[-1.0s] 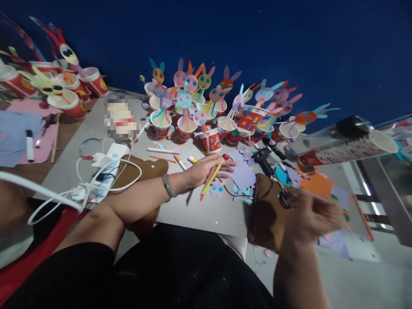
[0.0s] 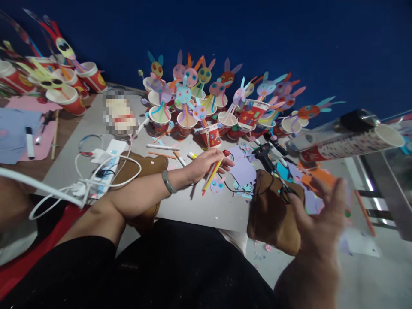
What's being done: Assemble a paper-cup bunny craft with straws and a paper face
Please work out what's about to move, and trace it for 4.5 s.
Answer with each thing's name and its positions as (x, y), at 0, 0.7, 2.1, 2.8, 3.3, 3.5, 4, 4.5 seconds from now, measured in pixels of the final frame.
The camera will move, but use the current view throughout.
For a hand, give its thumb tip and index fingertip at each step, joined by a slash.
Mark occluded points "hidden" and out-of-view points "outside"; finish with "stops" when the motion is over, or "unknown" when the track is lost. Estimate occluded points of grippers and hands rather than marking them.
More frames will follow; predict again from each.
bunch of colored paper strips: (212, 174) (221, 175) (224, 173) (221, 177) (224, 171) (230, 177) (237, 173) (233, 174)
left hand: (227, 152)/(222, 159) (229, 157)/(223, 162) (234, 162)/(226, 166) (229, 152)/(232, 161) (232, 159)/(231, 161) (238, 172)/(233, 175) (236, 172)/(237, 162) (232, 164)/(229, 159)
right hand: (291, 192)/(310, 181) (216, 173)/(216, 180) (219, 182)/(218, 186) (229, 179)/(224, 184) (223, 190)/(224, 182) (222, 187)/(220, 183) (238, 182)/(235, 170) (238, 180)/(239, 169)

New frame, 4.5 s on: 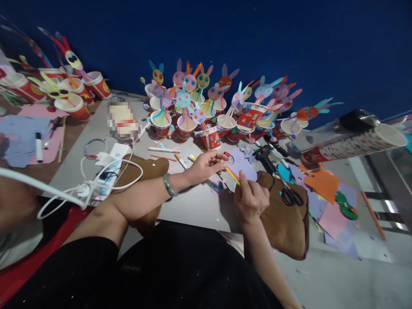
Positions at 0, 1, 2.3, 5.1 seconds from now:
bunch of colored paper strips: (233, 176) (227, 175) (214, 177) (205, 177)
left hand: (231, 165)/(228, 160) (232, 163)/(231, 166) (220, 160)/(224, 155) (213, 163)/(216, 157)
right hand: (238, 182)/(239, 171) (228, 181)/(218, 191) (227, 186)/(228, 188) unknown

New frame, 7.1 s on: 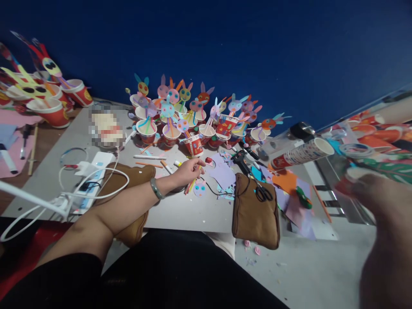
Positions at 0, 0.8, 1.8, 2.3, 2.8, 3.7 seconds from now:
bunch of colored paper strips: (191, 183) (203, 178) (184, 198) stops
red paper cup: hidden (217, 172) (222, 177) (210, 180) (192, 151) (198, 215)
left hand: (202, 171)/(204, 166) (209, 164)/(208, 163) (202, 184)/(209, 171) (211, 193)/(215, 171) (207, 159)/(200, 151) (188, 228)/(204, 218)

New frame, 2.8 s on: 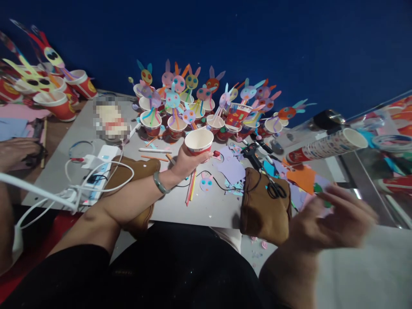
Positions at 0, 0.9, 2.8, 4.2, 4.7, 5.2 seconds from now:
red paper cup: (198, 144) (204, 212) (217, 172) (211, 160) (207, 156) (207, 155)
lavender paper sheet: (230, 166) (230, 166) (230, 166) (230, 166) (230, 162) (275, 163)
left hand: (214, 153)/(207, 144) (194, 225)/(210, 215) (222, 183)/(224, 172) (217, 162)/(218, 157) (214, 154)/(214, 151) (214, 154)/(215, 150)
right hand: (298, 194)/(301, 185) (244, 192)/(246, 189) outside (261, 202)/(267, 198) (235, 171)/(239, 164) (279, 169)/(288, 162)

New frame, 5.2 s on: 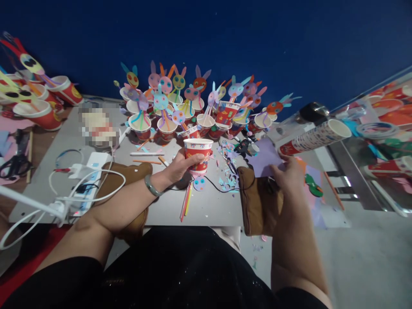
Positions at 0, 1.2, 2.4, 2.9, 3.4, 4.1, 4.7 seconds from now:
red paper cup: (198, 155) (196, 154) (197, 154) (198, 156) (208, 173) (212, 186) (213, 189)
small black thread snips: hidden hidden (234, 169) (258, 170) (242, 171) (228, 170) (229, 172)
left hand: (204, 155)/(205, 150) (203, 153)/(205, 147) (203, 153)/(204, 149) (205, 156)/(204, 153) (214, 181)/(216, 172) (214, 201)/(218, 188) (214, 205)/(218, 191)
right hand: (270, 164)/(279, 156) (243, 156)/(243, 157) (242, 170)/(244, 174) (256, 175)/(257, 177) (243, 167)/(235, 168) (233, 168)/(224, 168) (234, 166)/(229, 173)

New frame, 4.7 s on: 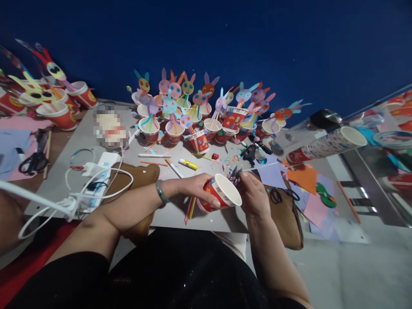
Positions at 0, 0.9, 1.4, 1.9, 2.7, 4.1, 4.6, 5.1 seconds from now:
red paper cup: (219, 193) (212, 171) stops
small black thread snips: (236, 176) (225, 149) stops
left hand: (220, 209)/(224, 195) (216, 174)/(218, 168) (216, 173)/(218, 167) (215, 172)/(218, 165) stops

